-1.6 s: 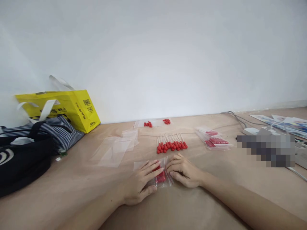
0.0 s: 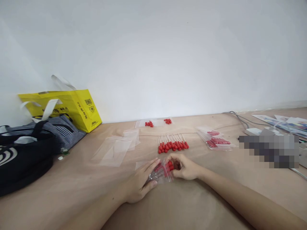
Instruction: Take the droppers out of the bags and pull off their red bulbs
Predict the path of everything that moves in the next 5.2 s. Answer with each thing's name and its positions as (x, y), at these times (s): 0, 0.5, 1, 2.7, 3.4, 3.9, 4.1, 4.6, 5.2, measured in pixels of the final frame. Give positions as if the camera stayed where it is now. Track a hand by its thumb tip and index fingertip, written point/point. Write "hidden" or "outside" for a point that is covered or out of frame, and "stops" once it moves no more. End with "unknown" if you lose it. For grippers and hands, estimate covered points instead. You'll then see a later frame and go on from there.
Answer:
bunch of red-bulb droppers: (167, 167) (180, 160) (162, 152) hidden (154, 147) stops
left hand: (155, 183)/(159, 161) (155, 183)/(159, 162) (158, 149)/(163, 155) unknown
right hand: (171, 175)/(168, 167) (180, 159)/(182, 155) (169, 155)/(165, 155) (173, 167)/(173, 169) (169, 169)/(164, 170) (165, 172)/(158, 166) (162, 170)/(161, 168) (159, 173)/(159, 167) (160, 182)/(164, 176)

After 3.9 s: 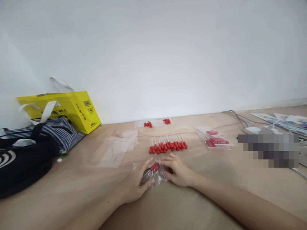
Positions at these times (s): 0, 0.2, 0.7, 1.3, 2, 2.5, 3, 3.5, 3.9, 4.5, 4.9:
clear zip bag: (152, 174) (152, 174) (151, 174) (153, 175) (153, 174) (131, 159) (117, 152) (118, 152) (121, 153) stops
clear zip bag: (209, 134) (209, 134) (209, 134) (209, 134) (209, 134) (209, 134) (209, 134) (209, 134) (209, 134) (207, 133) (197, 138)
bunch of red-bulb droppers: (153, 169) (153, 169) (153, 169) (158, 174) (184, 159) (165, 136) (157, 144) (160, 146) stops
left hand: (153, 181)/(154, 159) (152, 181)/(154, 160) (152, 181)/(153, 158) (152, 183)/(153, 161) (148, 169)/(149, 161) (134, 155)/(130, 160) (127, 154)/(126, 149) (131, 157)/(131, 151) (131, 158)/(131, 153) stops
right hand: (163, 173)/(156, 167) (161, 170)/(160, 169) (157, 174)/(157, 167) (159, 183)/(162, 176) (187, 161)/(186, 157) (166, 138)/(163, 136) (157, 148)/(154, 146) (160, 148)/(161, 146) (208, 130)/(215, 131) (206, 135)/(210, 134) (200, 135)/(202, 136)

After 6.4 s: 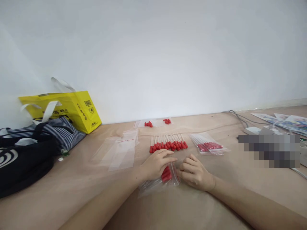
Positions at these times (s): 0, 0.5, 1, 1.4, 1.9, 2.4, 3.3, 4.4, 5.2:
clear zip bag: (159, 180) (159, 179) (159, 179) (159, 180) (158, 180) (158, 176) (159, 173) stops
bunch of red-bulb droppers: (165, 176) (165, 177) (165, 177) (165, 177) (164, 177) (165, 173) (164, 174) (176, 169) (191, 157)
left hand: (169, 163)/(178, 162) (171, 163)/(172, 168) (170, 163)/(173, 167) (172, 165)/(172, 171) (172, 167)/(171, 171) (166, 163)/(169, 166) (160, 182)/(163, 161) (161, 184)/(162, 164) (159, 183)/(161, 163)
right hand: (181, 172)/(178, 176) (180, 173)/(179, 176) (179, 173)/(182, 178) (179, 173)/(184, 179) (177, 168)/(176, 173) (179, 166)/(181, 172) (170, 182)/(170, 170) (177, 178)/(171, 170) (193, 163)/(187, 158)

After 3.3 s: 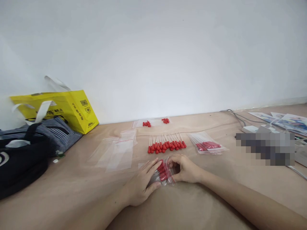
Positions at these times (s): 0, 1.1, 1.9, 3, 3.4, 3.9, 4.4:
bunch of red-bulb droppers: (163, 174) (174, 169) (189, 157) (187, 139) stops
right hand: (169, 183)/(168, 170) (175, 178)/(169, 170) (192, 163)/(186, 158) (185, 141)/(185, 139) (185, 139)/(185, 140) (189, 144)/(185, 143) (188, 136)/(190, 137)

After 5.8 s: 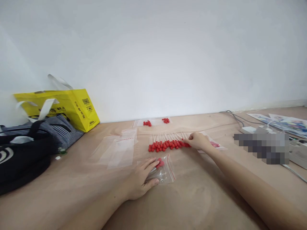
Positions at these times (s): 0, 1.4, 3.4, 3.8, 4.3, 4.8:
clear zip bag: (159, 172) (158, 172) (154, 174) (154, 174) (156, 175) (110, 151)
bunch of red-bulb droppers: (158, 165) (163, 173) hidden (145, 146) stops
right hand: (184, 139)/(190, 144) (165, 180)/(168, 170) (189, 150)/(188, 150) (204, 140)/(205, 141) (206, 142)/(214, 146) (213, 136)/(215, 142)

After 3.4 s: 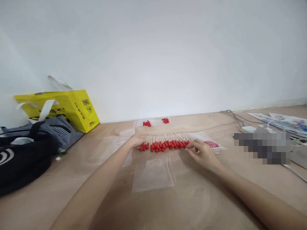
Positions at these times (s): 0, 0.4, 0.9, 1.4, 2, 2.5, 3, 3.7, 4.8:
clear zip bag: (153, 174) (153, 174) (155, 176) (110, 152) (102, 164) stops
clear zip bag: (207, 141) (207, 141) (205, 145) (205, 144) (164, 170) (159, 170) (157, 170) (155, 174) (154, 176)
right hand: (188, 150)/(187, 151) (204, 141)/(205, 141) (206, 142)/(213, 146) (213, 136)/(214, 142) (170, 154)/(173, 158) (169, 164)/(170, 155) (169, 169)/(169, 159) (167, 166)/(169, 157) (172, 168)/(170, 171)

